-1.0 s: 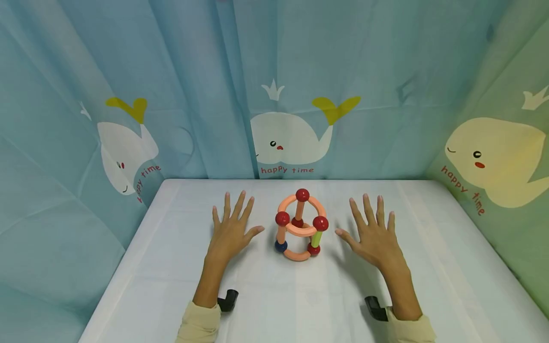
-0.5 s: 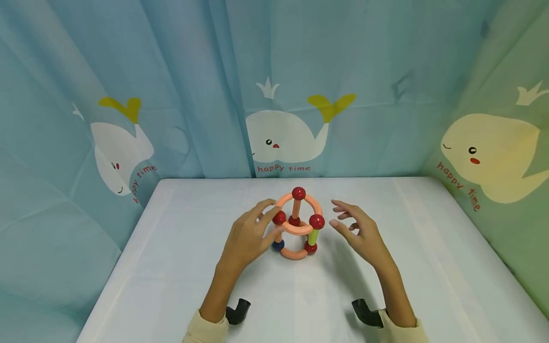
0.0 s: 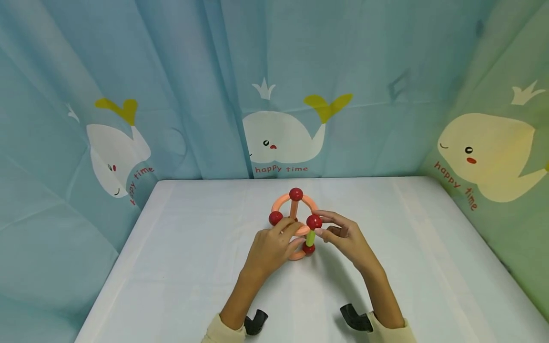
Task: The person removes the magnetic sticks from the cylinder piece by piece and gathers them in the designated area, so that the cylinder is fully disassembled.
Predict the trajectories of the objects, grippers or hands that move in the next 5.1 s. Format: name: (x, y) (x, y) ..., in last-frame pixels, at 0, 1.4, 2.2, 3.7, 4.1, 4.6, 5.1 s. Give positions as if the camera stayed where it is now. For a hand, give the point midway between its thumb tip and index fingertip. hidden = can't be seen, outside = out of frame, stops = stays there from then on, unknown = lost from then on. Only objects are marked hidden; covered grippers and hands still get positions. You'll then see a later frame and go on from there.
curved peach magnetic stick: (298, 231) (300, 231) (299, 238) (283, 237) (283, 237) (291, 242) (304, 242)
red magnetic ball: (275, 218) (275, 218) (275, 218) (278, 219) (278, 220) (283, 225) (292, 231)
left hand: (312, 234) (314, 234) (313, 238) (293, 220) (292, 221) (298, 228) (305, 232)
right hand: (326, 222) (323, 222) (326, 220) (315, 249) (314, 246) (319, 242) (319, 234)

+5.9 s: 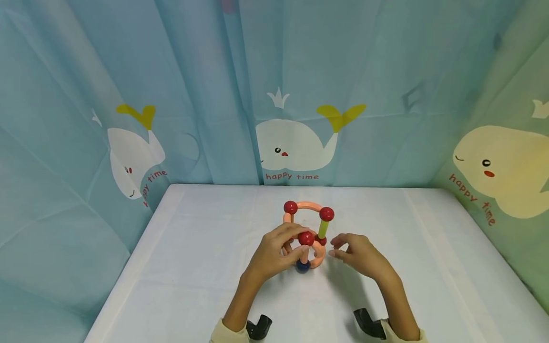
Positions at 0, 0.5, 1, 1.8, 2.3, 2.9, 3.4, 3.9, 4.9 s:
curved peach magnetic stick: (318, 249) (319, 246) (325, 245) (326, 246) (329, 245) (352, 246) (350, 249) (350, 248) hidden
right hand: (340, 249) (321, 248) (325, 247) (326, 245) (330, 244) (353, 233) (356, 239) (358, 238) (341, 236)

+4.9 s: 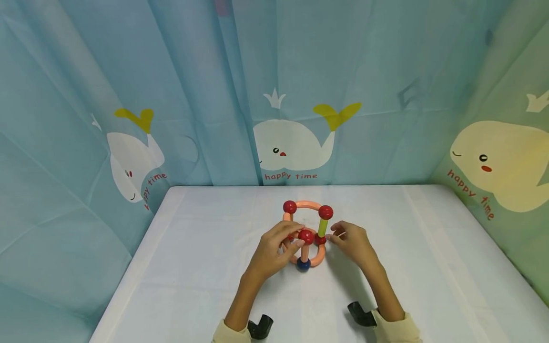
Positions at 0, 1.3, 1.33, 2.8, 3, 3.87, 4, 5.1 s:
red magnetic ball: (306, 236) (312, 235) (313, 235) (314, 233) (318, 234) (313, 236) stops
left hand: (315, 235) (313, 238) (313, 239) (313, 240) (313, 242) (311, 247) (314, 248) (328, 253)
right hand: (340, 234) (330, 230) (331, 230) (323, 236) (326, 236) (321, 238) stops

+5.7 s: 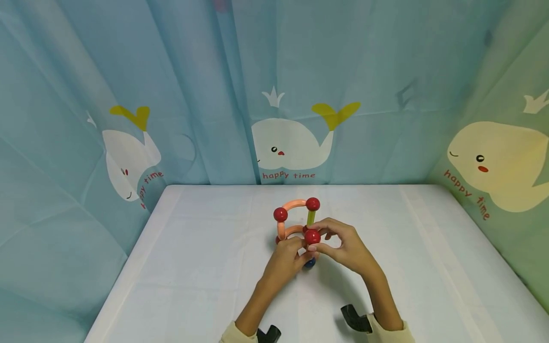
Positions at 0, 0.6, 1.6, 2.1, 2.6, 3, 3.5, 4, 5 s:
red magnetic ball: (312, 237) (312, 237) (331, 218) (332, 200) (324, 192) stops
right hand: (320, 239) (320, 239) (338, 219) (343, 200) (334, 192) (332, 190) (333, 191) (336, 191) (357, 186)

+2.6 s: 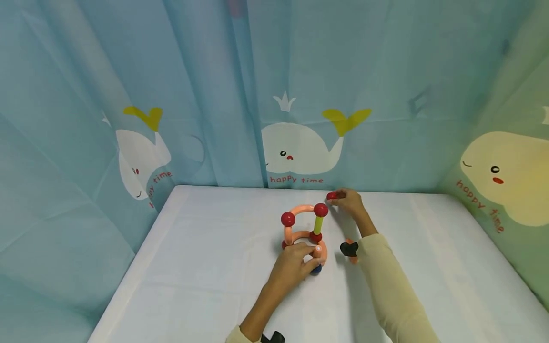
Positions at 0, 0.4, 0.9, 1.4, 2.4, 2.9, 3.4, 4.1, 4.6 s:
straight peach magnetic stick: (317, 254) (317, 254) (318, 255) (317, 255) (317, 255) (318, 255) (320, 256) (332, 255) (333, 255)
right hand: (341, 197) (340, 196) (341, 196) (344, 196) (366, 193) (324, 248) (328, 259) (335, 261) (334, 262)

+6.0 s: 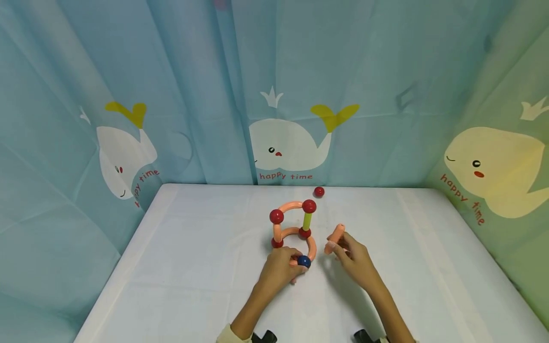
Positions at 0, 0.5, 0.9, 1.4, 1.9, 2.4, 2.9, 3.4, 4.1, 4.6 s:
straight peach magnetic stick: (335, 239) (354, 237) (392, 237) (414, 247) (413, 248) (407, 247) stops
left hand: (316, 264) (316, 264) (316, 263) (316, 265) (316, 265) (316, 265) (316, 265) (315, 265) (312, 238) (283, 217)
right hand: (339, 242) (364, 236) (401, 236) (427, 249) (426, 247) (428, 249) (426, 249) (423, 239) (333, 244) (318, 257)

